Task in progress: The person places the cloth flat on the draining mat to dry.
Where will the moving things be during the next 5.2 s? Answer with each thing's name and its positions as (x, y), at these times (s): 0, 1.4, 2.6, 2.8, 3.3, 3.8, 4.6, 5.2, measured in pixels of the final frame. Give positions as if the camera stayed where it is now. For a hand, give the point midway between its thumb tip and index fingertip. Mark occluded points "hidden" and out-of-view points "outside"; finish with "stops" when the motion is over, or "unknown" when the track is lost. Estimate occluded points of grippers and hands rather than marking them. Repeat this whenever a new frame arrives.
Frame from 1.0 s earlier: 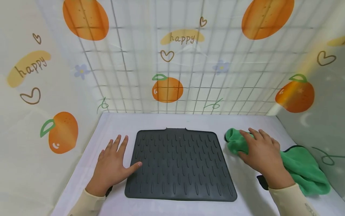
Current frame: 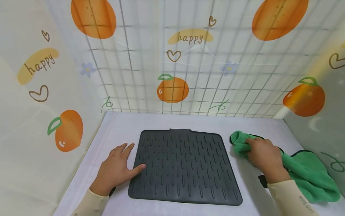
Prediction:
green cloth with black trim: (249, 146) (230, 126) (185, 142) (184, 142) (182, 145) (179, 152) (178, 154) (181, 157)
left hand: (151, 152) (153, 154) (152, 152) (152, 151) (151, 151) (152, 152) (153, 152) (157, 143)
right hand: (256, 145) (249, 122) (203, 135) (202, 135) (198, 137) (193, 144) (192, 148) (203, 149)

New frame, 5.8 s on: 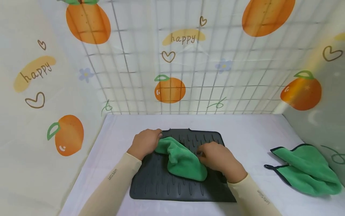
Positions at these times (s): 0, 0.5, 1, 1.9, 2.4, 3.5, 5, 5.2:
green cloth with black trim: (180, 158) (180, 160) (179, 160) (180, 153) (183, 154) (188, 150) (184, 154) (182, 153)
left hand: (173, 136) (172, 145) (167, 146) (170, 143) (168, 151) (175, 149) (166, 152) (160, 154)
right hand: (207, 154) (207, 161) (208, 156) (212, 146) (217, 141) (219, 143) (219, 150) (219, 150)

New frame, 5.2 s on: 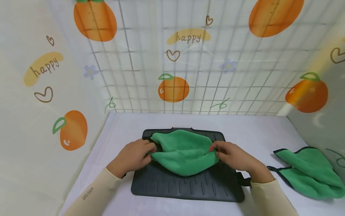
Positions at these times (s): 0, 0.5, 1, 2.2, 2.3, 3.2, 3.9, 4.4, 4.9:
green cloth with black trim: (184, 152) (184, 154) (183, 155) (183, 155) (183, 155) (182, 164) stops
left hand: (163, 152) (161, 155) (167, 162) (161, 162) (160, 164) (158, 179) (161, 180) (161, 147) (165, 134)
right hand: (221, 150) (222, 155) (222, 174) (224, 174) (225, 174) (227, 190) (228, 190) (223, 153) (213, 140)

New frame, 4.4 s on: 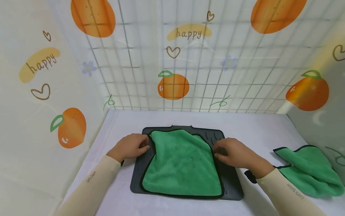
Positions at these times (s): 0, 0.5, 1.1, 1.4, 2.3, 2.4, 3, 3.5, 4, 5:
left hand: (160, 145) (164, 132) (168, 133) (167, 131) (161, 128) (161, 128) (160, 126) (158, 174) (157, 184) (156, 189)
right hand: (223, 152) (212, 139) (207, 138) (208, 138) (216, 132) (216, 131) (217, 134) (223, 174) (226, 185) (229, 193)

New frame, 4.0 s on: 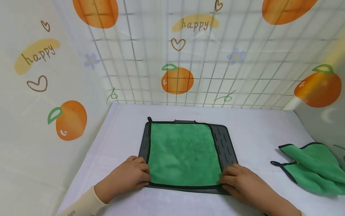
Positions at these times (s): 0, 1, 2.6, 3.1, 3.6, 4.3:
green cloth with black trim: (184, 155) (184, 157) (180, 161) stops
green cloth with black trim: (316, 169) (316, 169) hidden hidden (299, 153) (262, 125)
left hand: (160, 180) (159, 185) (153, 148) (151, 148) unknown
right hand: (230, 183) (234, 191) unknown

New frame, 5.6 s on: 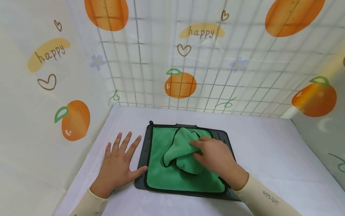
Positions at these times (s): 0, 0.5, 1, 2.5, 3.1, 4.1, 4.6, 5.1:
left hand: (156, 151) (160, 153) (179, 140) (188, 132) (171, 128) (176, 142) (177, 164) (174, 159)
right hand: (203, 146) (205, 152) (218, 138) (207, 139) (218, 135) (212, 150) (202, 169) (204, 170)

